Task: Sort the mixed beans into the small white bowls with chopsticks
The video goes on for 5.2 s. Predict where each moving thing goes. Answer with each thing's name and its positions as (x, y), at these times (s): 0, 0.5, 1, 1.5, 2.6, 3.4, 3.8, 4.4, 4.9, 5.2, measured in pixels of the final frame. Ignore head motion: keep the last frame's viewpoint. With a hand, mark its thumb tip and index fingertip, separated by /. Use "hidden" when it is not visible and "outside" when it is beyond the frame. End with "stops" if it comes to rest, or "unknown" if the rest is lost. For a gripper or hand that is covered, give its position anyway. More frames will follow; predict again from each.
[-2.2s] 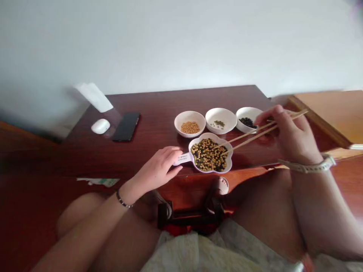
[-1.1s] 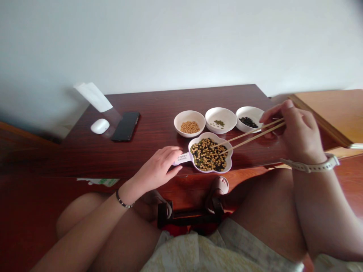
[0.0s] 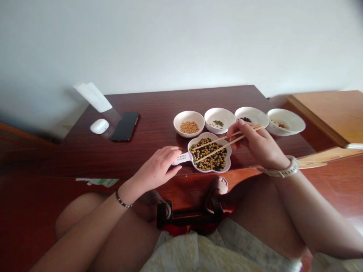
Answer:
pair of wooden chopsticks: (228, 141) (228, 141) (229, 141) (231, 142) (236, 138) stops
right hand: (238, 119)/(229, 137) (225, 128)/(220, 142) (221, 132)/(216, 143) (219, 137)/(212, 150) (223, 132)/(221, 148) (219, 136)/(217, 150) (221, 133)/(220, 148) stops

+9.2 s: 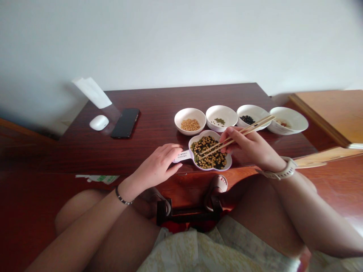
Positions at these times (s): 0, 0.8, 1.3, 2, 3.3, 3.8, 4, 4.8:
pair of wooden chopsticks: (238, 136) (243, 134) (261, 123) (245, 130) (250, 128) (248, 115) (243, 116) (245, 116)
right hand: (224, 128)/(221, 142) (233, 124)/(227, 138) (251, 112)/(240, 126) (234, 121)/(231, 137) (240, 118)/(236, 133) (247, 98)/(242, 116) (235, 104)/(231, 119) (238, 106)/(235, 119)

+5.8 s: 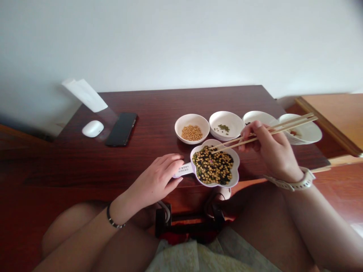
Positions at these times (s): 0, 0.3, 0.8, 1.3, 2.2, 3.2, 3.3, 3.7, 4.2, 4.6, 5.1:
pair of wooden chopsticks: (263, 133) (260, 140) (260, 141) (257, 142) (260, 142) (321, 120) (325, 121) (324, 122) (267, 139) (260, 141) (259, 142)
right hand: (253, 120)/(245, 137) (251, 128)/(244, 143) (252, 129)/(243, 145) (248, 130)/(241, 145) (252, 129)/(244, 144) (328, 108)/(322, 117) (327, 110)/(319, 119) (328, 111)/(318, 119) (258, 126)/(250, 141) (252, 129)/(245, 144) (252, 130)/(245, 145)

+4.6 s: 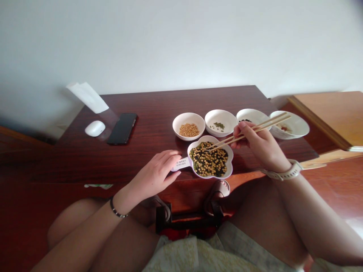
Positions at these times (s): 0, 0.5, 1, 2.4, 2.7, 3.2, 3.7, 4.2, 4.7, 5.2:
pair of wooden chopsticks: (247, 133) (246, 133) (247, 133) (311, 116) (323, 116) (287, 120) (245, 134) stops
right hand: (239, 122)/(235, 136) (239, 122)/(235, 137) (239, 123)/(235, 137) (313, 102)/(306, 112) (336, 104)/(329, 113) (282, 106)/(274, 120) (239, 121)/(234, 139) (238, 124)/(234, 140) stops

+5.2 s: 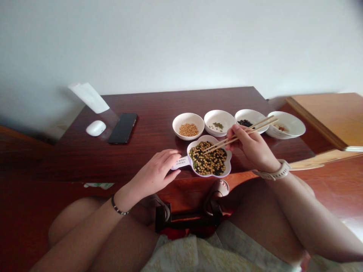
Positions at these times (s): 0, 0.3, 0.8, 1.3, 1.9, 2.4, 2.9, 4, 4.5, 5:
pair of wooden chopsticks: (240, 135) (244, 133) (243, 134) (243, 134) (244, 134) (244, 134) (243, 134) (247, 133) (258, 127) (303, 115)
right hand: (233, 124)/(229, 138) (239, 119)/(236, 134) (239, 121)/(237, 134) (239, 121)/(237, 134) (239, 121)/(237, 134) (239, 121)/(237, 134) (238, 121)/(237, 134) (241, 120)/(240, 134) (252, 114)/(251, 128) (311, 104)/(305, 111)

